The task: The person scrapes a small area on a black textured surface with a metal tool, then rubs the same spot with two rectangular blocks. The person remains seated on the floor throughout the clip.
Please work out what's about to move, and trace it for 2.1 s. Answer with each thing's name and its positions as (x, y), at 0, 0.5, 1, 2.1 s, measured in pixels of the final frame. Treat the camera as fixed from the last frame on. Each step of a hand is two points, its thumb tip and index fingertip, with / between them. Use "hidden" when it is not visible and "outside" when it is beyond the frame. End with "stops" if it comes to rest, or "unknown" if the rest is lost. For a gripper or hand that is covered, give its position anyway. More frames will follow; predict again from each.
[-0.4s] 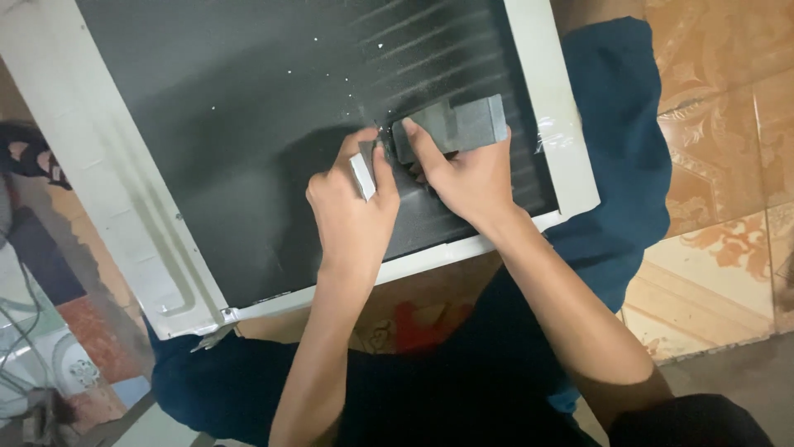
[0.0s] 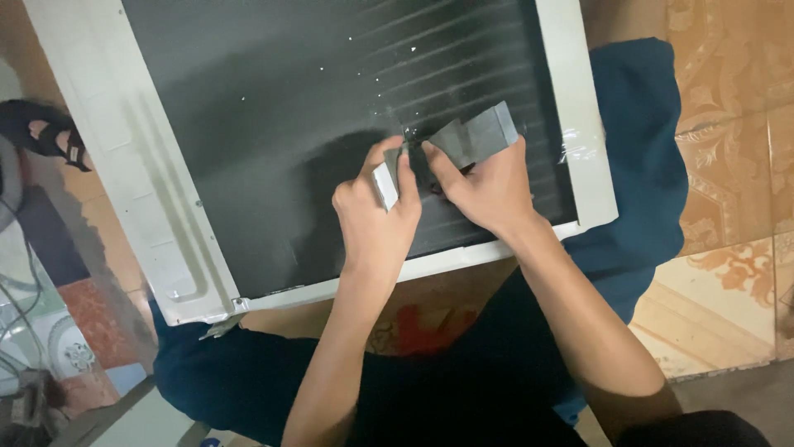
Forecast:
long gray rectangular block: (471, 139) (465, 162) stops
left hand: (400, 161)/(404, 143) (404, 151)/(399, 133) (383, 147)/(403, 141) (390, 152)/(398, 143)
right hand: (436, 139)/(442, 158) (431, 158)/(441, 186) (430, 151)/(431, 176) (416, 151)/(437, 183)

